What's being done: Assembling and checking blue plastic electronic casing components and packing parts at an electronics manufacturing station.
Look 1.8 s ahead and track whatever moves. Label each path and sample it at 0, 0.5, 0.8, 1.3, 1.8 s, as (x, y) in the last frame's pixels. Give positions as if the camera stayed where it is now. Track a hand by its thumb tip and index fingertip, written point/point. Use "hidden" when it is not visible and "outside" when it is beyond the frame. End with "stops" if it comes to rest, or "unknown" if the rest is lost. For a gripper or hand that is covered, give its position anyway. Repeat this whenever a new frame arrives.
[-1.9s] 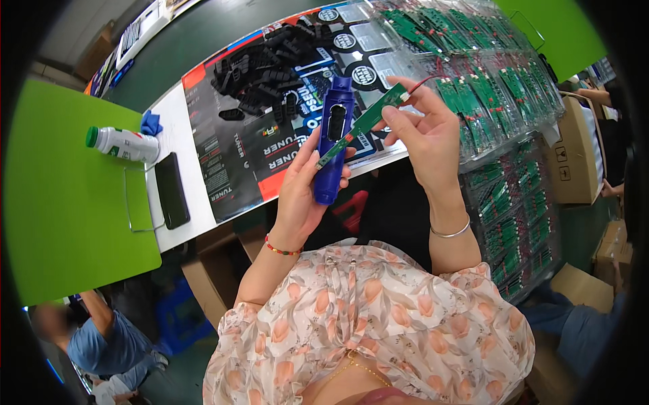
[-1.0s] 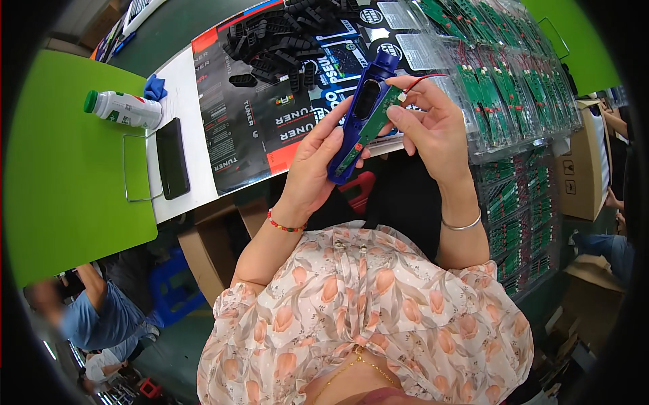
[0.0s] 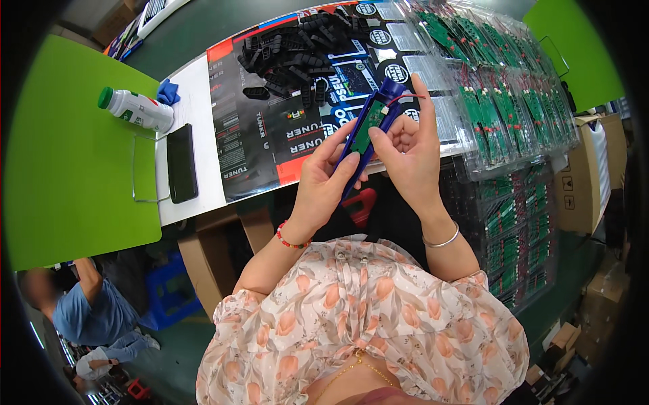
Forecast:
blue plastic casing: (367, 137) (358, 135) (334, 112) (233, 2) (246, 1)
green circuit board with red wire: (364, 137) (355, 133) (334, 110) (233, 3) (246, 2)
left hand: (357, 158)/(353, 122) (345, 153)/(343, 124) (314, 125)/(312, 99) (235, 5)/(235, 5) (244, 7)/(237, 10)
right hand: (375, 129)/(403, 81) (362, 121)/(365, 110) (347, 108)/(354, 90) (368, 118)/(365, 111) (369, 126)/(366, 118)

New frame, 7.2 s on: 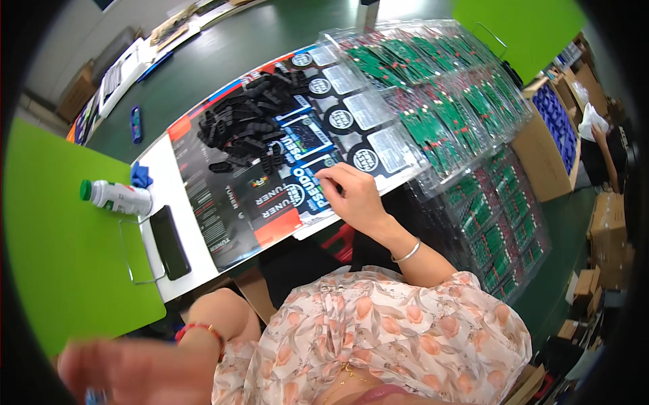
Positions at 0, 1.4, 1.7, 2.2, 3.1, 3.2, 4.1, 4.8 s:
handful of black plastic parts: hidden hidden hidden hidden hidden hidden (257, 321) (231, 356)
left hand: outside (282, 329)/(287, 324) (281, 333)/(283, 327) (289, 355)/(287, 351) (270, 327)/(272, 327) (267, 320)/(271, 324) (253, 325)/(259, 324) (233, 361)/(231, 361)
right hand: (325, 180)/(322, 177) (238, 339)/(233, 337) (244, 319)/(230, 315) (245, 318)/(231, 308) (252, 308)/(246, 296) (252, 310)/(248, 297) (246, 320)/(253, 319) (226, 354)/(225, 354)

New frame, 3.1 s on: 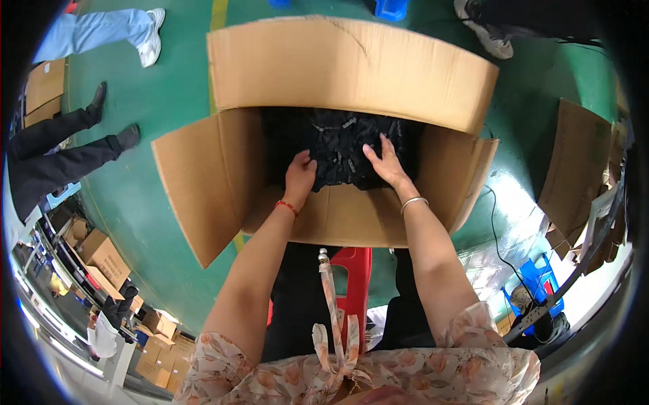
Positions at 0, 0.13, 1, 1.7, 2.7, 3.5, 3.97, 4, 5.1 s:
handful of black plastic parts: hidden hidden (341, 161) (332, 295) outside outside outside outside hidden
left hand: (315, 158)/(310, 149) (327, 150)/(313, 137) (339, 148)/(330, 143) (317, 305)/(312, 273) unknown
right hand: (364, 146)/(384, 132) (360, 135)/(379, 127) (356, 147)/(346, 147) (348, 303)/(346, 274) outside outside outside outside (361, 362)/(385, 348)

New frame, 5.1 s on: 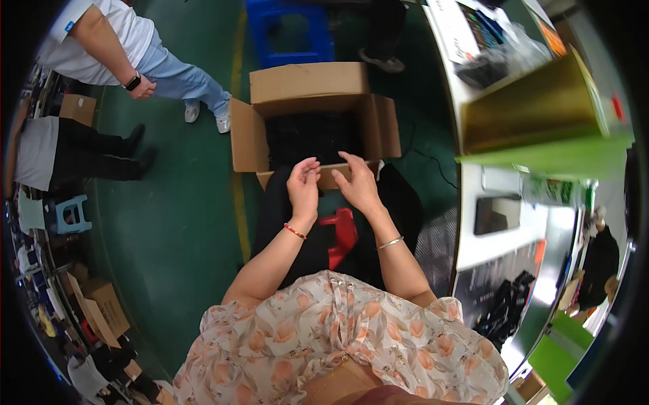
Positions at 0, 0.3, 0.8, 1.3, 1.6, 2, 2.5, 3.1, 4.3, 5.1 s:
handful of black plastic parts: hidden hidden hidden hidden (308, 137) (306, 140) (312, 128) (306, 112) (516, 316) (509, 311)
left hand: (313, 169)/(315, 158) (278, 152)/(277, 145) (286, 138)/(280, 131) (300, 124)/(288, 125) (300, 126)/(294, 132) (301, 133)/(299, 140) (312, 124)/(312, 122) (304, 120)/(305, 106) (520, 313)/(525, 305) (509, 298)/(527, 272)
right hand: (335, 172)/(343, 153) (323, 149)/(335, 141) (323, 120)/(335, 117) (310, 122)/(319, 126) (310, 123)/(311, 132) (313, 128)/(305, 138) (318, 125)/(318, 125) (318, 117)/(321, 106) (518, 319)/(521, 321) (502, 318)/(520, 324)

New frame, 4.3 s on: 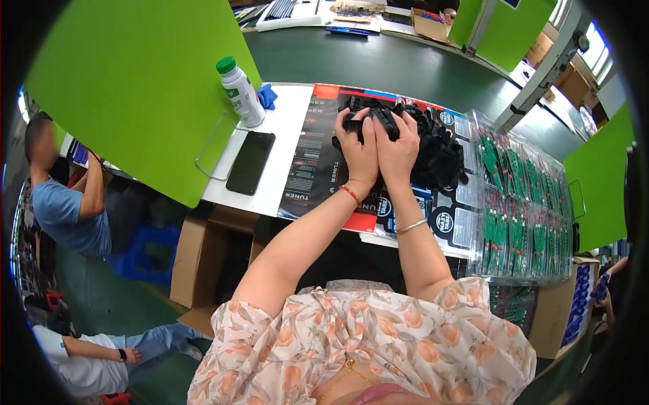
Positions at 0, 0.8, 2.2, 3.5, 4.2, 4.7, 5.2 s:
handful of black plastic parts: hidden hidden hidden (264, 258) (257, 263) (229, 269) (210, 272)
left hand: (366, 122)/(365, 113) (357, 134)/(334, 112) (216, 298)/(215, 295) (254, 263)/(252, 271) (244, 266)/(253, 273) (222, 269)/(229, 275) (206, 274)/(210, 277)
right hand: (375, 122)/(388, 114) (374, 145)/(388, 116) (231, 267)/(229, 257) (256, 245)/(270, 243) (243, 258)/(256, 258) (222, 263)/(225, 266) (209, 269)/(210, 268)

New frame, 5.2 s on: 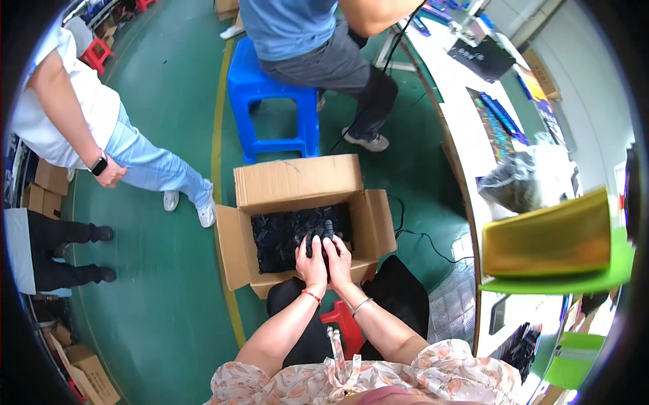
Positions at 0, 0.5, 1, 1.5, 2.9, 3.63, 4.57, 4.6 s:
handful of black plastic parts: (319, 239) (321, 246) (331, 248) (335, 245) (549, 354) (535, 349) (534, 335) (534, 334)
left hand: (315, 238)/(307, 236) (312, 249)/(310, 237) (317, 251)/(319, 236) (321, 246)/(327, 233) (550, 352)/(550, 340) (540, 337)/(535, 338) (535, 329)/(532, 316) (534, 328)/(532, 315)
right hand: (325, 241)/(323, 237) (324, 254)/(330, 241) (333, 260)/(341, 243) (337, 256)/(343, 239) (545, 367)/(551, 352) (539, 355)/(538, 348) (534, 348)/(538, 342) (534, 347)/(538, 341)

